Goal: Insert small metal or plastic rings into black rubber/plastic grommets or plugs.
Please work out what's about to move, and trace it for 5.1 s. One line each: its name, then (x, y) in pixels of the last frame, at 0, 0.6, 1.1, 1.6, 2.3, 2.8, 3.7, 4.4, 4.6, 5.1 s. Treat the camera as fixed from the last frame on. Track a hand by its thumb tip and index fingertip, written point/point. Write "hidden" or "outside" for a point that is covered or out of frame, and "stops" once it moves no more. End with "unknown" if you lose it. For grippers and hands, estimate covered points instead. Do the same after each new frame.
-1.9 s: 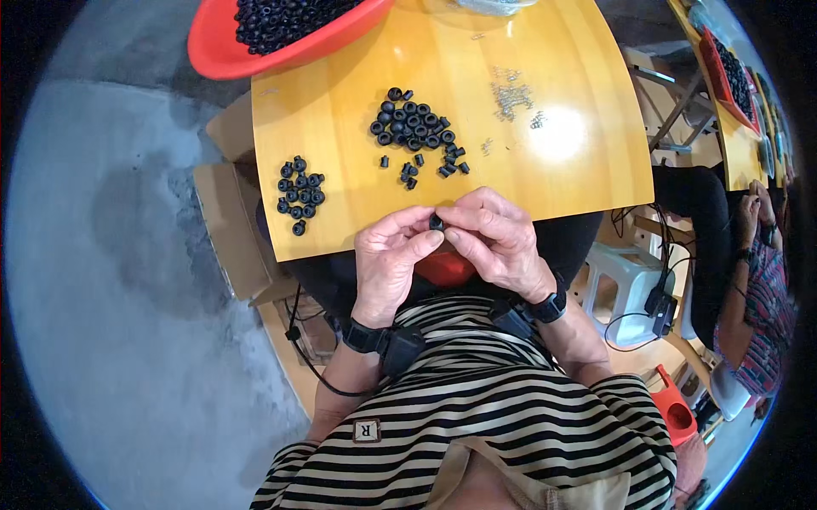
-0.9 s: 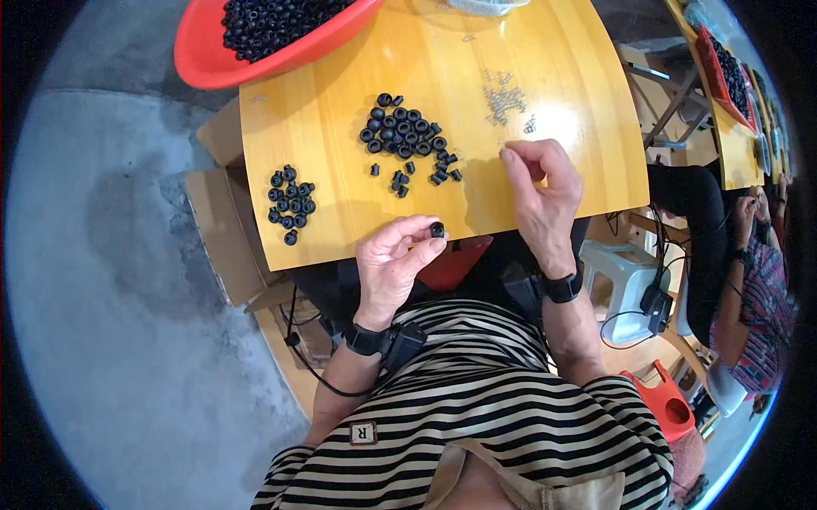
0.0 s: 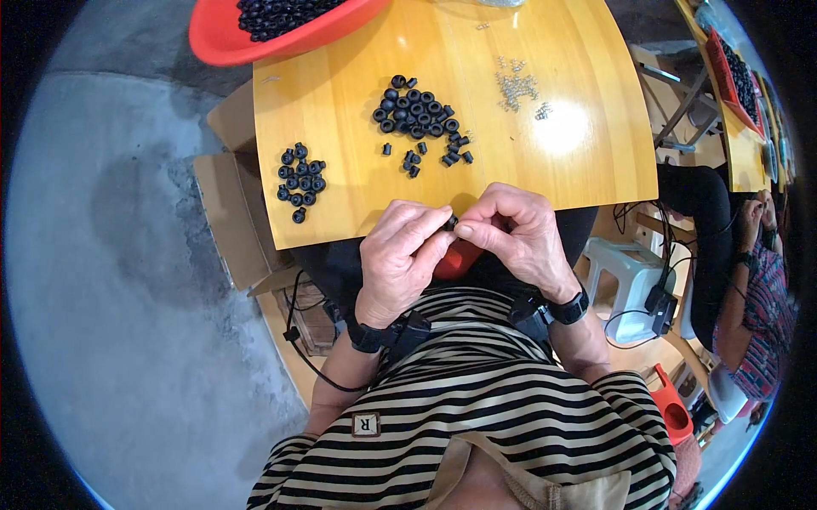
black round plastic cap: (451, 223) (449, 235) (442, 230) (436, 225) (454, 238) stops
small metal spring: (459, 226) (453, 234) (445, 229) (438, 225) (457, 237) (458, 240) (456, 241) (450, 240) (453, 240) hidden
small black cylindrical plug: (467, 157) (467, 157) (467, 157) (467, 157) (470, 207) (476, 200) (465, 213) (471, 239) stops
left hand: (450, 233)/(448, 208) (452, 252)/(447, 221) (451, 248)/(446, 220) (441, 240)/(433, 214) (454, 254)/(451, 223) stops
right hand: (460, 230)/(468, 226) (456, 220)/(456, 224) (452, 229)/(452, 245) (474, 177)/(478, 173) (474, 207)/(470, 196) (472, 210)/(471, 198) (471, 223)/(471, 210) (475, 249)/(477, 230) stops

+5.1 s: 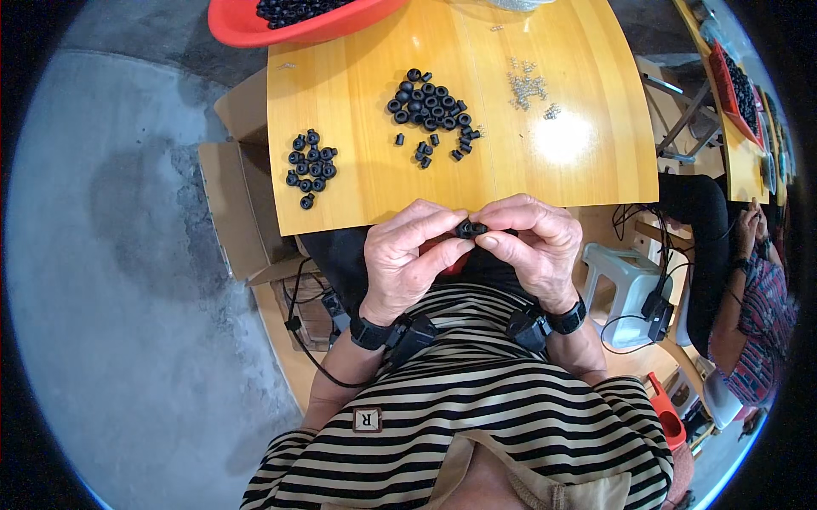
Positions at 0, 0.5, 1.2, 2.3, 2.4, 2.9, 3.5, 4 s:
black round plastic cap: (465, 229) (461, 225) (463, 227) (476, 248) (471, 244) hidden hidden hidden
small black cylindrical plug: (479, 228) (474, 226) (475, 229) (483, 251) hidden hidden hidden hidden
left hand: (465, 246)/(463, 214) (462, 240)/(460, 210) (464, 242)/(462, 212) (476, 262)/(484, 231) (476, 260)/(480, 230) (469, 259)/(474, 239) (475, 260)/(479, 241) (469, 264)/(473, 241)
right hand: (479, 240)/(484, 224) (474, 239)/(479, 221) (481, 237)/(480, 225) (487, 253)/(474, 245) (476, 244)/(473, 246) (469, 247)/(472, 257) (474, 255)/(463, 257) (456, 261)/(441, 249)

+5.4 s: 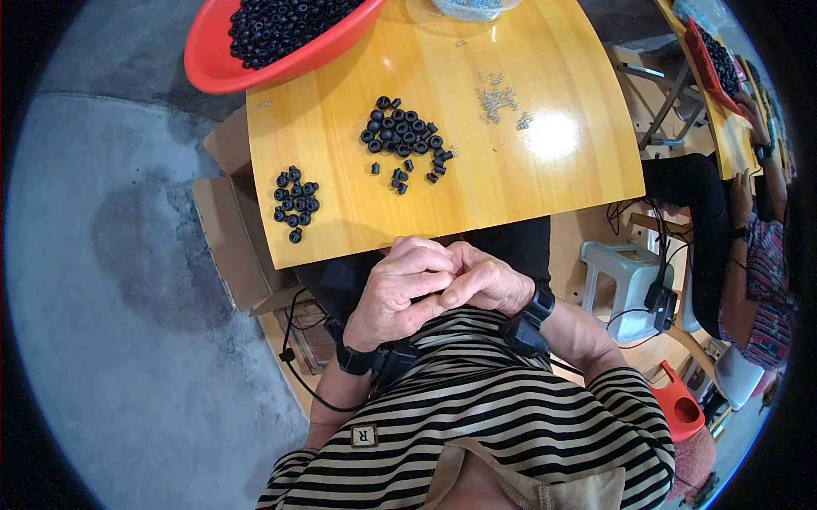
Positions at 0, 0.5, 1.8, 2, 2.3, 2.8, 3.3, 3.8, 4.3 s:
black round plastic cap: hidden hidden (291, 219) (295, 217) (301, 213) (312, 205) stops
black round plastic cap: (374, 145) (374, 145) (374, 145) (374, 145) (374, 145) (376, 145) (396, 213) (423, 301) (425, 334)
left hand: (454, 301)/(455, 282) (446, 287)/(447, 267) (302, 217)/(280, 204) (339, 204)/(324, 188) (371, 161)/(368, 141) (380, 155)/(373, 141) (363, 166)/(359, 149) (418, 295)/(418, 274) (426, 331)/(422, 307)
right hand: (442, 300)/(436, 290) (434, 282)/(424, 276) (479, 181)/(487, 198) (478, 180)/(485, 196) (474, 179)/(481, 195) (470, 178)/(480, 194) (467, 179)/(476, 192) (425, 304)/(427, 289) (437, 328)/(428, 319)

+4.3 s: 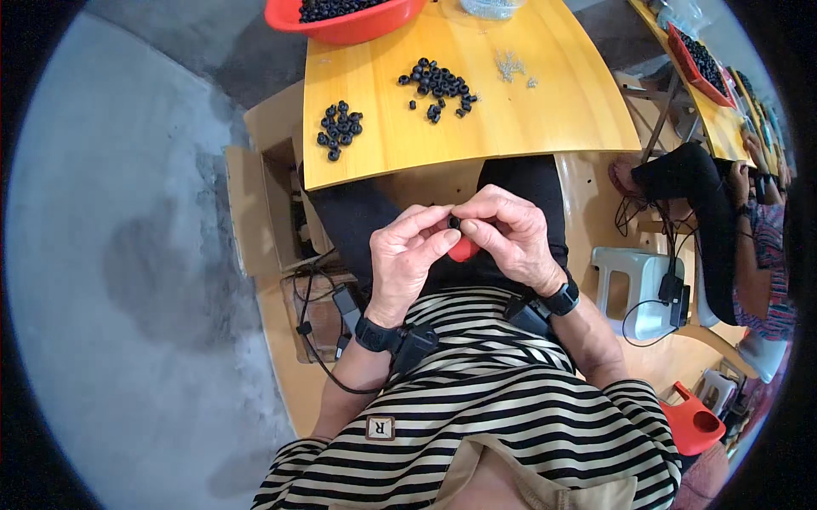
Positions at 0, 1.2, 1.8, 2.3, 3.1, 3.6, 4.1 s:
black round plastic cap: (454, 223) (448, 216) (457, 211) (477, 221) (472, 237) (456, 223) (442, 211)
small metal spring: hidden hidden (476, 98) (484, 220) hidden hidden (444, 209)
left hand: (454, 236)/(450, 209) (449, 229)/(446, 208) (458, 225)/(454, 203) (475, 233)/(474, 209) (474, 249)/(474, 222) (457, 231)/(453, 207) (446, 224)/(438, 201)
right hand: (465, 227)/(457, 213) (495, 109)/(493, 102) (484, 100)/(484, 97) (486, 228)/(492, 224) (477, 233)/(478, 248) (450, 217)/(459, 234) (470, 130)/(468, 119)

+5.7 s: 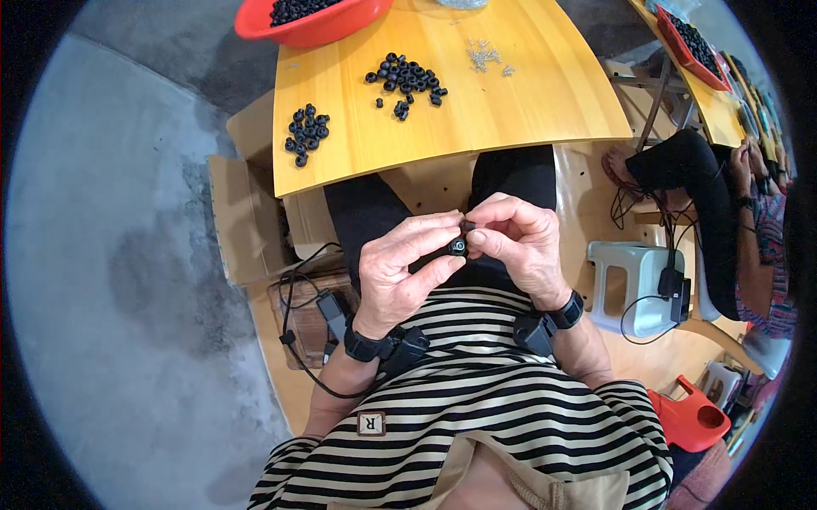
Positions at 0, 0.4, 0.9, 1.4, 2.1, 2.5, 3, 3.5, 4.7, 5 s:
black round plastic cap: (457, 246) (451, 239) (452, 238) (453, 238) (454, 240) (457, 243) (471, 258) hidden hidden hidden
small black cylindrical plug: (467, 227) (466, 235) (463, 236) (463, 237) (463, 242) (466, 243) (478, 258) hidden hidden hidden
left hand: (458, 261)/(457, 227) (454, 254)/(451, 223) (452, 251)/(452, 223) (453, 253)/(451, 223) (453, 256)/(452, 227) (456, 257)/(458, 229) (471, 272)/(475, 244) (474, 266)/(477, 239) (467, 267)/(471, 245) (463, 265)/(467, 245)
right hand: (474, 235)/(471, 218) (472, 246)/(468, 228) (468, 246)/(466, 230) (467, 248)/(464, 231) (469, 247)/(467, 236) (469, 251)/(468, 236) (487, 259)/(465, 253) (471, 255)/(474, 257) (458, 261)/(469, 265) (456, 257)/(471, 262)

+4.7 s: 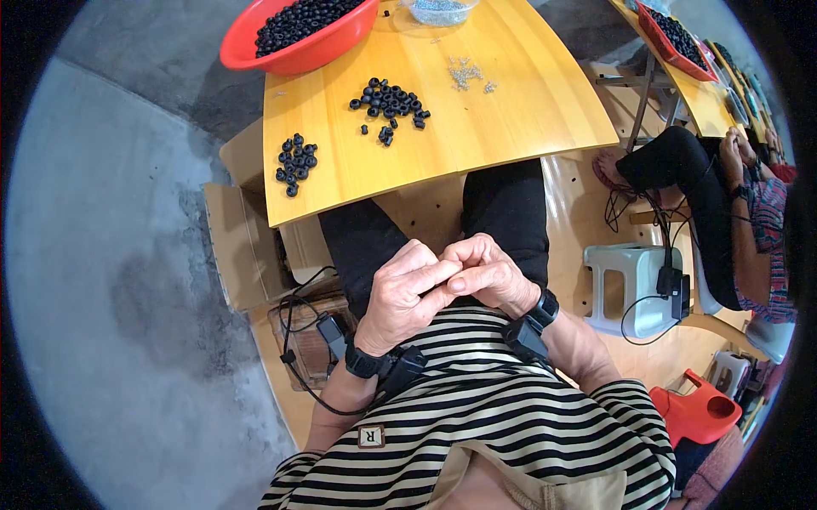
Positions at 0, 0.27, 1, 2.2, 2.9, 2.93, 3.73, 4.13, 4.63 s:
black round plastic cap: hidden hidden (327, 212) (304, 189) stops
left hand: (457, 288)/(459, 266) (453, 286)/(455, 267) (337, 216)/(321, 200) (369, 199)/(361, 189) (369, 201)/(360, 189) (369, 201)/(360, 189) (372, 204)/(360, 190) (413, 227)/(402, 204) (411, 235)/(401, 208)
right hand: (447, 283)/(458, 286) (445, 279)/(460, 283) (435, 239)/(435, 259) (381, 132)/(368, 112) (420, 125)/(417, 109) (418, 124)/(416, 111) (390, 112)/(403, 117) (420, 199)/(421, 224) (414, 203)/(409, 226)

